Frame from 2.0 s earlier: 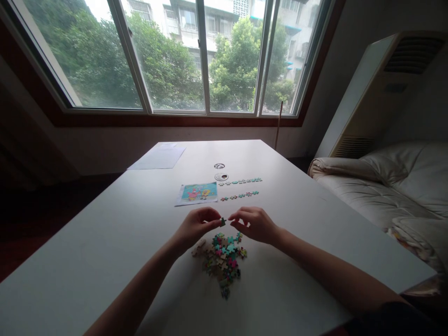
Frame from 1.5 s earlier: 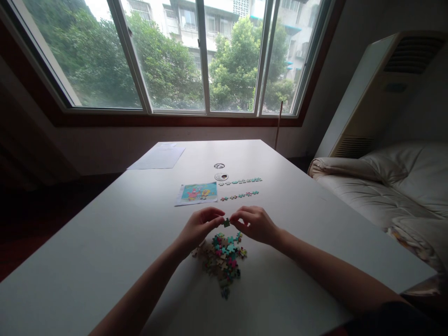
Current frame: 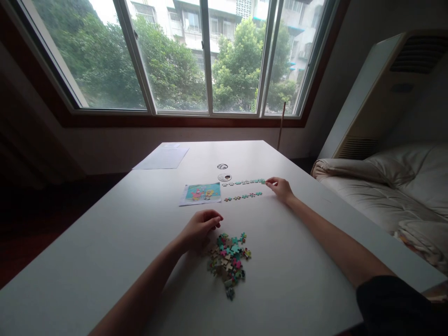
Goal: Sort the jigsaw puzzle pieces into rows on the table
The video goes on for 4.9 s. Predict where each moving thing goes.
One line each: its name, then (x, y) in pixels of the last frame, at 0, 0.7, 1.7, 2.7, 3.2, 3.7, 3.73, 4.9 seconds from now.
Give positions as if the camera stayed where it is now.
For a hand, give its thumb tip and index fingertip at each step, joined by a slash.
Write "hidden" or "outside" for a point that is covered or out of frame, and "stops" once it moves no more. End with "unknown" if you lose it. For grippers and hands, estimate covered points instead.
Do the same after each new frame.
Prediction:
dark green edge puzzle piece: hidden hidden hidden (211, 241) (221, 220) (236, 218) (236, 218) (247, 204)
left hand: (222, 218)/(222, 221) (222, 218)/(223, 221) (216, 223)/(217, 226) (209, 240)/(207, 242) (221, 218)/(221, 221) (232, 219)/(230, 223) (232, 219)/(230, 223) (221, 221)/(220, 224)
right hand: (267, 183)/(267, 183) (271, 180)/(271, 179) (253, 194)/(251, 195) (247, 222)/(243, 223) (245, 224)/(241, 225) (240, 223)/(240, 223) (240, 223)/(240, 222) (255, 206)/(251, 207)

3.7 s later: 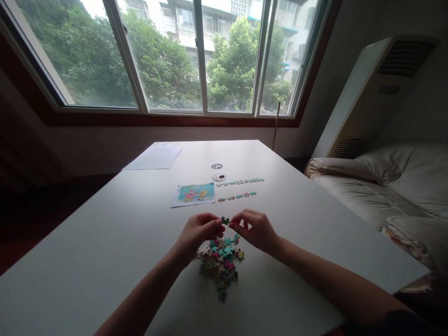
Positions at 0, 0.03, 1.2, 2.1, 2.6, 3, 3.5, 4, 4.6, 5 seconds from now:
dark green edge puzzle piece: (225, 220) (225, 220) (238, 205) (219, 187) stops
dark multicolored puzzle piece: (237, 237) (237, 237) (237, 237) (237, 237) (237, 237) (237, 237) (237, 237) (232, 231) (228, 223) (229, 224)
left hand: (224, 221)/(222, 225) (224, 221)/(222, 225) (213, 223)/(212, 226) (213, 224)/(213, 228) (213, 224)/(213, 228) (212, 225)/(214, 228) (213, 224)/(214, 228) (224, 234)/(225, 237) (223, 225)/(223, 231) (224, 226)/(223, 233)
right hand: (232, 225)/(232, 224) (232, 225)/(233, 223) (247, 207)/(244, 208) (224, 187)/(223, 187) (224, 187)/(223, 187) (231, 221)/(226, 221) (240, 240)/(239, 236) (237, 235)/(238, 228) (239, 220)/(237, 219) (236, 227)/(235, 224)

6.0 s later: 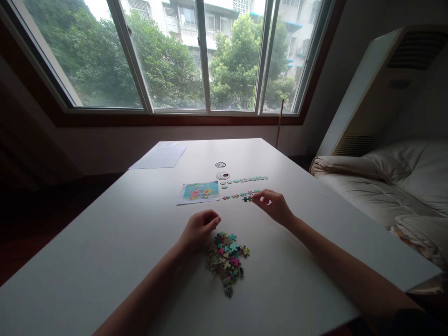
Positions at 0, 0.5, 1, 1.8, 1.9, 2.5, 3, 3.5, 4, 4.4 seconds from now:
dark multicolored puzzle piece: (248, 199) (268, 190) stops
left hand: (220, 219)/(219, 224) (219, 219)/(219, 225) (214, 214)/(216, 216) (222, 203)/(227, 198) (222, 204)/(227, 198) (221, 206)/(227, 202) stops
right hand: (254, 201)/(253, 201) (272, 192)/(272, 192) (271, 192)/(266, 190) (240, 204)/(238, 195) (240, 204)/(237, 197) (239, 208)/(235, 199) (240, 210)/(235, 202) (257, 197)/(252, 192) (256, 200)/(252, 194) (256, 201)/(252, 196)

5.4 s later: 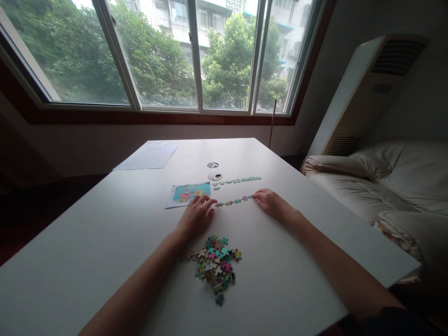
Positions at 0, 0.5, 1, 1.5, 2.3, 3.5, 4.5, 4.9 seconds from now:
purple multicolored puzzle piece: (188, 257) (188, 257) (188, 257) (188, 257) (188, 257) (189, 254) (211, 240) (233, 202)
left hand: (212, 210)/(218, 203) (212, 210)/(218, 204) (212, 209)/(219, 205) (212, 209)/(219, 205) (208, 211)/(213, 210) (186, 248)/(189, 255) (211, 241)/(214, 244) (194, 238)/(199, 240)
right hand: (257, 200)/(251, 198) (249, 204)/(243, 199) (242, 210)/(236, 203) (256, 195)/(251, 190) (258, 197)/(255, 194) (230, 227)/(225, 227) (216, 244)/(215, 241) (242, 204)/(238, 203)

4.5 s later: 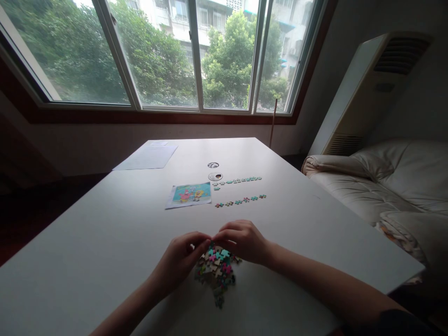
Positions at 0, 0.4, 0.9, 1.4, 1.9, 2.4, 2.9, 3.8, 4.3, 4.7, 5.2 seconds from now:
purple multicolored puzzle piece: (211, 243) (234, 204) (244, 193) (272, 194) stops
green puzzle piece: (192, 260) (192, 260) (192, 260) (192, 260) (192, 260) (193, 261) (192, 263) (198, 246) (210, 244) (227, 215) (233, 203)
left hand: (211, 243)/(214, 246) (194, 240)/(199, 242) (188, 241)/(190, 245) (187, 245)/(191, 244) (185, 243)/(188, 246) (187, 260)/(193, 258) (187, 269)/(192, 266) (194, 246)/(195, 252) (209, 248)/(206, 258) (193, 235)/(192, 241) (187, 236)/(186, 241)
right hand: (216, 246)/(215, 243) (242, 206)/(238, 204) (252, 194)/(249, 193) (276, 193)/(275, 193) (272, 195)/(269, 194) (271, 193)/(270, 192) (268, 190)/(265, 190) (222, 244)/(220, 246) (215, 251)/(214, 249) (236, 215)/(233, 215) (242, 205)/(238, 203)

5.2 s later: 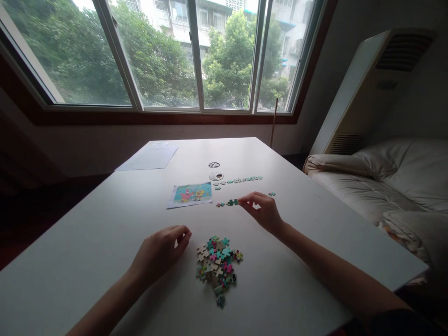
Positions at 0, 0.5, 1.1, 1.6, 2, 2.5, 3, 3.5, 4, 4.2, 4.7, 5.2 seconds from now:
green puzzle piece: (233, 203) (225, 213) (220, 212) stops
teal puzzle piece: hidden hidden hidden (202, 249) (202, 244) (208, 239) (212, 235) (239, 202) (238, 204) (233, 199) (225, 187) (224, 187)
left hand: (188, 235)/(187, 240) (190, 236)/(189, 242) (193, 238)/(192, 244) (199, 251)/(204, 248) (197, 244)/(200, 249) (205, 235)/(205, 243) (206, 235)/(208, 242) (195, 244)/(199, 247) (197, 246)/(200, 251) (198, 247)/(200, 254) (195, 246)/(199, 251) (194, 246)/(198, 251)
right hand: (242, 204)/(239, 202) (232, 212)/(228, 210) (225, 217)/(220, 215) (220, 238)/(213, 234) (219, 242)/(213, 241) (215, 246)/(211, 232) (217, 242)/(215, 233) (242, 206)/(242, 201) (241, 208)/(241, 203) (235, 203)/(236, 199) (226, 189)/(227, 187) (225, 188)/(225, 187)

